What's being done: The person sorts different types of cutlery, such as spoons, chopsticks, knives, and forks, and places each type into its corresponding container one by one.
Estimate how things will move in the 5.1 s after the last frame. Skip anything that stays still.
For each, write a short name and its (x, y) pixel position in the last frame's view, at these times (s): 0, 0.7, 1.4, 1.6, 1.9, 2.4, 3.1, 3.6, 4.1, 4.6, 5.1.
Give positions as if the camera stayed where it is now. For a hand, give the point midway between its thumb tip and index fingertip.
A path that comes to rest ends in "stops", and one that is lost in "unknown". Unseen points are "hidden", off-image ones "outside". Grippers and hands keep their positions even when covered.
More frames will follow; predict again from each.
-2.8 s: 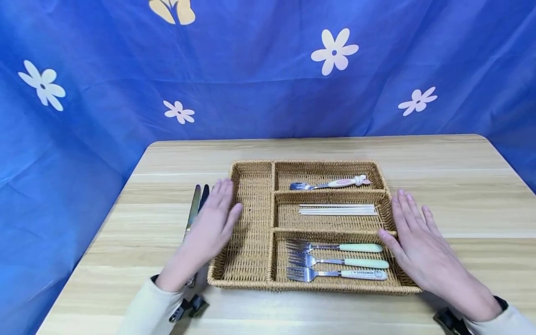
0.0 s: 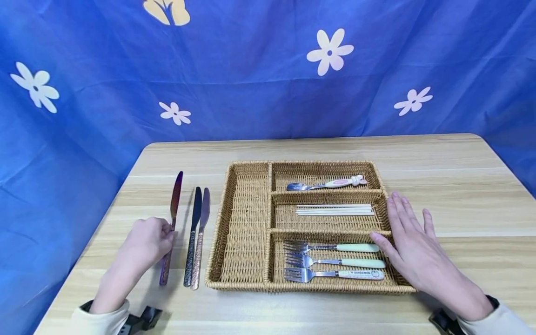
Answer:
purple iridescent knife: (173, 229) (215, 220) (252, 222) (255, 227) (257, 230) stops
black knife: (193, 236) (193, 236) (193, 236) (193, 236) (193, 236) (193, 236) (193, 236) (192, 238) (180, 247) (173, 245) (183, 238)
left hand: (157, 242) (203, 233) (237, 237) (236, 243) (239, 244) (233, 211) (174, 215) (172, 238) (171, 251) (157, 249) (169, 241)

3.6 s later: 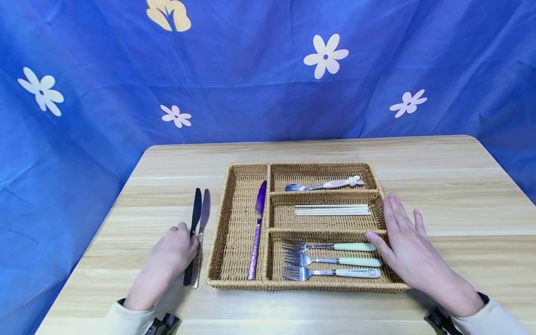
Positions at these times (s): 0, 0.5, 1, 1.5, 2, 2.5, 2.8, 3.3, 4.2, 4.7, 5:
black knife: (193, 235) (181, 245) (175, 243) (184, 236) (205, 227) (222, 213) (239, 214) (244, 226) stops
left hand: (173, 238) (172, 250) (159, 248) (170, 240) (191, 231) (210, 220) (224, 223) (228, 236) (230, 237) (229, 228) (210, 215)

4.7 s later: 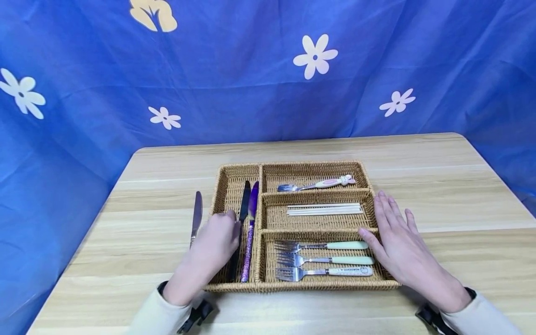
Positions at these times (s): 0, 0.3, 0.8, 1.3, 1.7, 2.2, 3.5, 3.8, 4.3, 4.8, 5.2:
rose gold knife: (193, 238) (193, 238) (193, 238) (193, 241) (193, 242) (192, 242) (181, 249) (177, 235) (196, 225) (215, 218) (226, 218)
left hand: (221, 231) (202, 218) (179, 233) (172, 242) (174, 248) (177, 249) (170, 255) (164, 244) (185, 233) (197, 230) (211, 228)

